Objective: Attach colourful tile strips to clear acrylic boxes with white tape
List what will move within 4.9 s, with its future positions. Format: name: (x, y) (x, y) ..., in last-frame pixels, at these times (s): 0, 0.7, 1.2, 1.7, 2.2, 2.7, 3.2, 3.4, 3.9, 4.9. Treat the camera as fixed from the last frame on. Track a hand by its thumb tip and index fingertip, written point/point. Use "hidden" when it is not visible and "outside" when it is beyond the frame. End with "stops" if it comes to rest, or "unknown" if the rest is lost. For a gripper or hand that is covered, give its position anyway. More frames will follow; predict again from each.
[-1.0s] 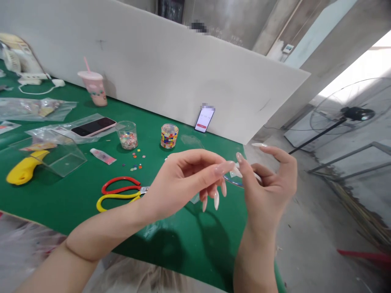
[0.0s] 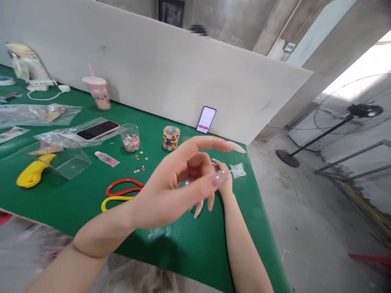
left hand: (222, 174)/(234, 157) (231, 173)/(214, 134) (234, 177)/(245, 147) (239, 188)/(246, 148) (193, 152)/(207, 167) (238, 183)/(224, 197) (241, 190)/(226, 200) (237, 185)/(224, 200) (230, 178)/(220, 195) (223, 178)/(222, 191)
right hand: (208, 162)/(212, 156) (202, 192)/(208, 160) (206, 186)/(206, 177) (212, 199)/(212, 177) (241, 195)/(241, 172) (217, 196)/(222, 171) (227, 205)/(219, 177) (239, 190)/(227, 178) (228, 183)/(222, 182) (228, 181)/(221, 191)

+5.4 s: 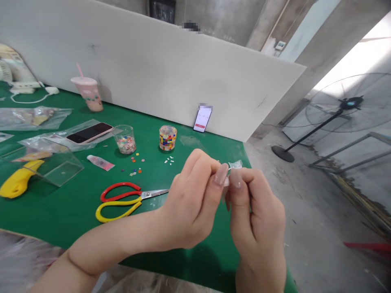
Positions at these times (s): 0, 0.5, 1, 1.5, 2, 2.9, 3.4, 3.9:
left hand: (224, 171)/(225, 192) (222, 170)/(221, 193) (224, 168)/(219, 196) (247, 185)/(238, 203) (274, 190)/(230, 218) (251, 207)/(254, 219) (238, 202)/(245, 223) (235, 207)/(243, 219)
right hand: (231, 180)/(225, 194) (272, 171)/(266, 198) (286, 186)/(336, 150) (230, 205)/(225, 183) (231, 224)/(226, 190) (241, 223)/(234, 193) (233, 215)/(228, 189) (235, 207)/(231, 187)

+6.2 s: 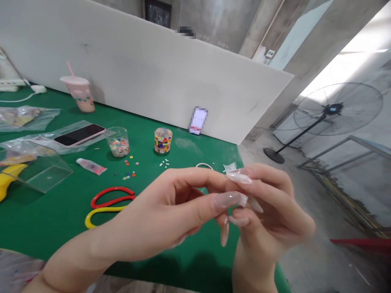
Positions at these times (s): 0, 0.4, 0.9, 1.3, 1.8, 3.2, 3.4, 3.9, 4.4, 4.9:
small piece of tape: (243, 199) (233, 190) (228, 196) (226, 196) (227, 195) (230, 196) (229, 196) (223, 177) hidden hidden
left hand: (243, 196)/(258, 211) (231, 190)/(237, 196) (224, 196)/(228, 210) (226, 194)/(227, 206) (229, 195)/(232, 208) (240, 216)/(237, 205) (237, 208)/(236, 205) (229, 182)/(227, 183) (215, 155)/(212, 171) (212, 148)/(192, 184)
right hand: (229, 205)/(240, 178) (251, 196)/(244, 181) (242, 190)/(236, 186) (238, 186)/(235, 185) (238, 188)/(236, 183) unknown

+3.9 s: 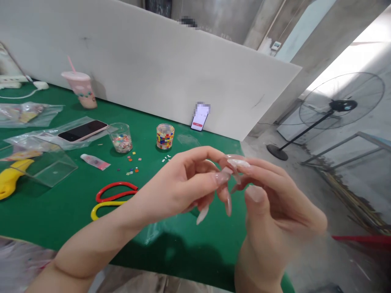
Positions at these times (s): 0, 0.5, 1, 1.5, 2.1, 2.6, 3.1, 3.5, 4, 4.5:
left hand: (233, 176)/(232, 177) (218, 149)/(216, 165) (217, 142)/(196, 178) (221, 168)/(238, 171) (213, 162)/(227, 154) (209, 156)/(211, 162) (206, 157)/(209, 164) (212, 160)/(215, 165) (209, 159)/(214, 163) (206, 159)/(208, 170)
right hand: (232, 182)/(237, 166) (217, 173)/(210, 149) (231, 185)/(222, 146) (265, 191)/(252, 144) (234, 182)/(226, 144) (220, 177)/(214, 144) (220, 177)/(215, 144) (228, 174)/(222, 141) (223, 176)/(214, 146) (223, 176)/(210, 149)

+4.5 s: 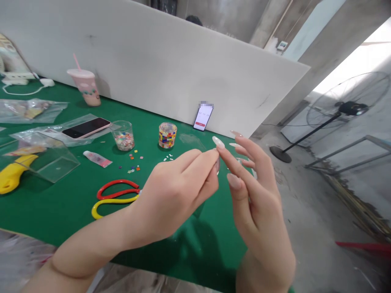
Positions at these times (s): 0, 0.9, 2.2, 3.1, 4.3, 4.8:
left hand: (210, 158)/(212, 171) (207, 162)/(219, 162) (209, 157)/(218, 155) (201, 155)/(215, 162) (216, 150)/(236, 155) (215, 151)/(245, 138)
right hand: (228, 178)/(215, 148) (270, 183)/(227, 155) (231, 182)/(223, 146) (226, 184)/(218, 145) unknown

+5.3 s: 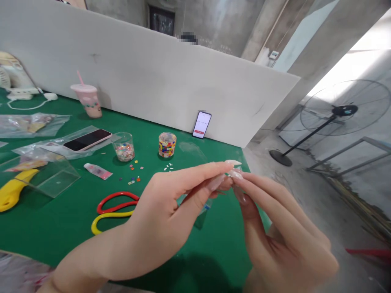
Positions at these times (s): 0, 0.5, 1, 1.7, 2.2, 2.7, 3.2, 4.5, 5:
left hand: (216, 180)/(247, 168) (204, 180)/(221, 168) (213, 177)/(237, 172) (209, 177)/(224, 168) (205, 171)/(225, 166) (208, 169)/(228, 164) (210, 166)/(229, 168) (203, 145)/(208, 166) (211, 168)/(214, 183)
right hand: (244, 196)/(233, 180) (223, 184)/(215, 183) (238, 185)/(230, 179) (229, 184)/(215, 178) (223, 171)/(214, 172) (236, 184)/(233, 173) (230, 178)/(217, 174) (229, 192)/(231, 179) (231, 182)/(220, 177)

